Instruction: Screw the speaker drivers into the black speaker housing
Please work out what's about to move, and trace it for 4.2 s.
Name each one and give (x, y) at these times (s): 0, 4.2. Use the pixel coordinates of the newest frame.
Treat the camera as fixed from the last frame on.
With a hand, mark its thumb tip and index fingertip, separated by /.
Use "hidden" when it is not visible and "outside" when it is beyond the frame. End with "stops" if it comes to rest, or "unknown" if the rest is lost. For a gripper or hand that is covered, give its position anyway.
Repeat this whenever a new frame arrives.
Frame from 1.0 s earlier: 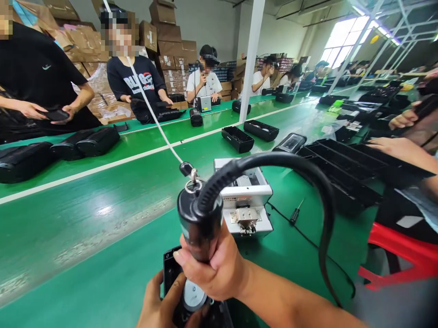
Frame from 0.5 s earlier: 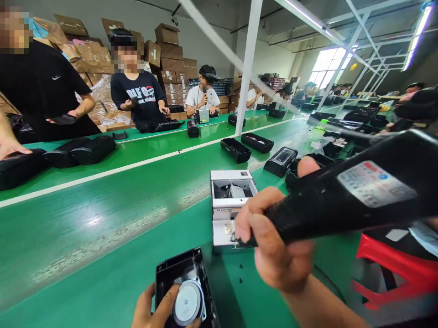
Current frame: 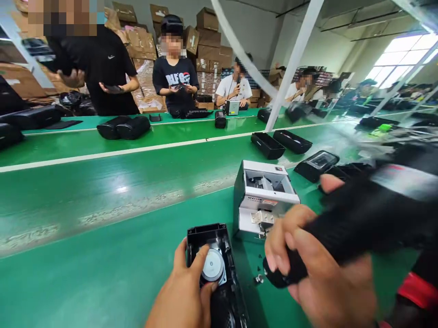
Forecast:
black electric screwdriver: (363, 214) (370, 276)
right hand: (292, 222)/(322, 189) (313, 271)/(319, 267)

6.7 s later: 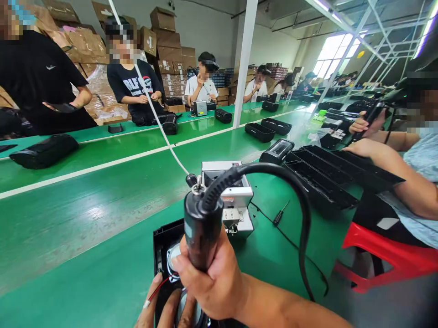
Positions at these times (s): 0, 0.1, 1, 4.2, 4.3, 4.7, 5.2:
black electric screwdriver: (203, 228) (250, 214) outside (222, 251) (219, 243) (198, 234) (210, 296)
black speaker housing with drivers: hidden hidden (196, 295) hidden outside outside outside
right hand: (173, 272)/(187, 251) (199, 240)/(210, 223) outside/(257, 285) (171, 279)/(202, 210) (168, 277)/(195, 213) (156, 278)/(172, 229) (181, 310)/(217, 214)

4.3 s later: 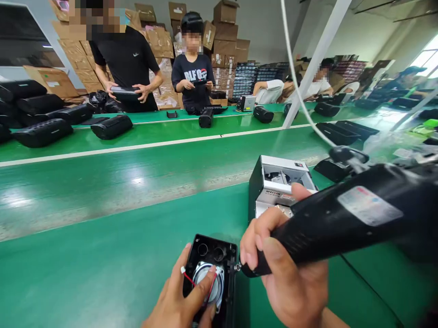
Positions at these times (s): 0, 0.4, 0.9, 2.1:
black electric screwdriver: (342, 219) (296, 208) (359, 254) outside
left hand: (195, 296)/(212, 269) (196, 295)/(211, 268) (220, 296)/(221, 261) (252, 207)/(252, 213)
right hand: (268, 233)/(299, 188) (242, 233)/(262, 198) (323, 256)/(352, 190) (393, 188)/outside

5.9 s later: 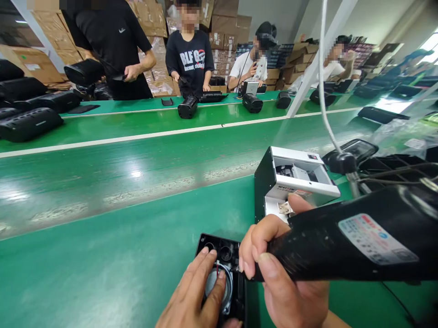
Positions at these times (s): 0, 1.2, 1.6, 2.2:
black electric screwdriver: (356, 240) hidden (284, 249) outside
black speaker housing with drivers: (219, 290) hidden hidden (232, 268)

